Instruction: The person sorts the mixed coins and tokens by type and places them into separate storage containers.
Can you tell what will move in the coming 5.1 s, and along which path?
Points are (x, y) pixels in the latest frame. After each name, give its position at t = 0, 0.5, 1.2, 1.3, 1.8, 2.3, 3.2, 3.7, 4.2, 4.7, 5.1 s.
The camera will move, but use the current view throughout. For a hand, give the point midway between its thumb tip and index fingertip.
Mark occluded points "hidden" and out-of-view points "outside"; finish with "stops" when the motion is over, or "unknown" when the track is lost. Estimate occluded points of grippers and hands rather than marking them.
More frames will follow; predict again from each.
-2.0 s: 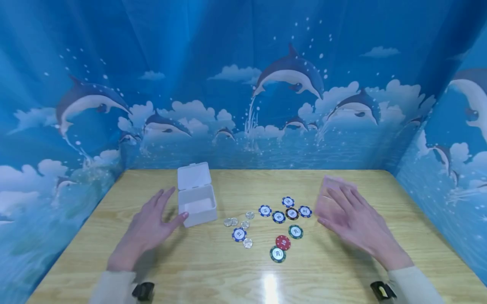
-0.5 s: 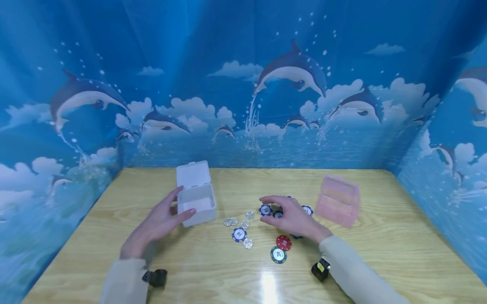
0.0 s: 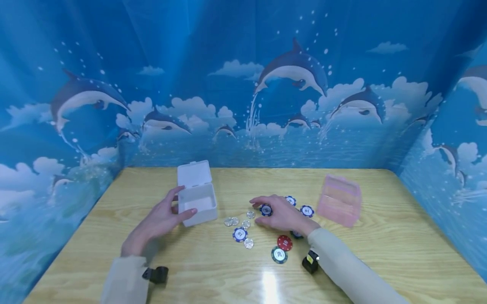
silver coin: (250, 215) (250, 215) (252, 215) (252, 214) (253, 215) (254, 214) (257, 210) (255, 202) (248, 197) (238, 194) (231, 190)
right hand: (251, 213) (248, 213) (246, 215) (247, 215) (250, 218) (251, 218) (254, 214) (253, 203) (247, 195) (238, 192) (231, 188)

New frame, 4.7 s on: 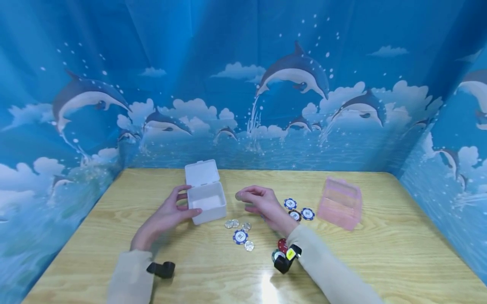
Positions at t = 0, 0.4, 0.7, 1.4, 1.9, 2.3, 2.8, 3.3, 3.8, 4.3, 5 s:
silver coin: (239, 196) (231, 192) (226, 193) (219, 194) hidden hidden hidden hidden hidden hidden hidden
right hand: (239, 194) (232, 190) (226, 190) (218, 192) (217, 195) (221, 200) (231, 202) (243, 212) (246, 223) (245, 226) (246, 229)

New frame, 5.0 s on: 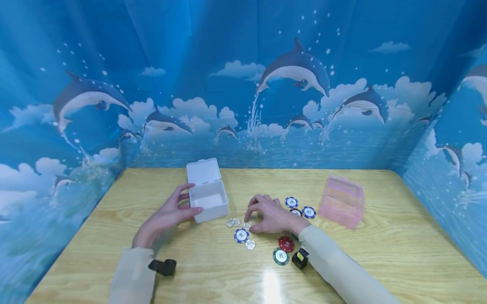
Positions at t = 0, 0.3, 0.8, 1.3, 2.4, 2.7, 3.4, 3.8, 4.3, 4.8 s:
silver coin: (247, 225) (248, 226) (248, 225) (248, 223) (245, 203) (241, 198) (231, 195) (227, 194) (222, 193) (221, 193)
right hand: (247, 228) (248, 227) (248, 227) (248, 225) (245, 202) (241, 197) (232, 194) (228, 193) (223, 193) (222, 192)

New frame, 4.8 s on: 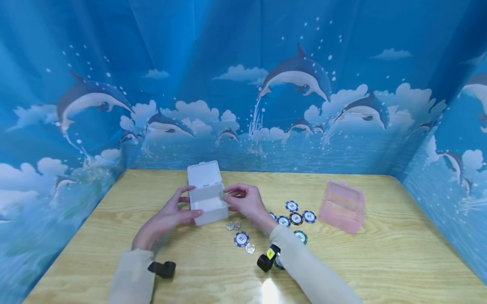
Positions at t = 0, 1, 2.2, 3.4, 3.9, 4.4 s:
right hand: (222, 195) (224, 195) (231, 205) (248, 234) (251, 249) (249, 251)

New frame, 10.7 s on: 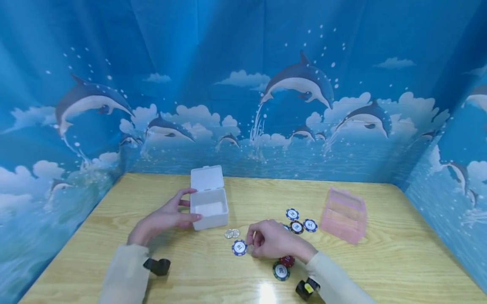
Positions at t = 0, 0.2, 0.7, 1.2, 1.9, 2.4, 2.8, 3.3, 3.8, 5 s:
silver coin: (250, 249) (252, 243) (252, 222) (248, 213) (236, 206) (231, 203) (225, 201) (223, 204) hidden hidden
right hand: (251, 251) (252, 247) (252, 222) (249, 213) (238, 206) (233, 202) (227, 200) (224, 200) (225, 200) (230, 226)

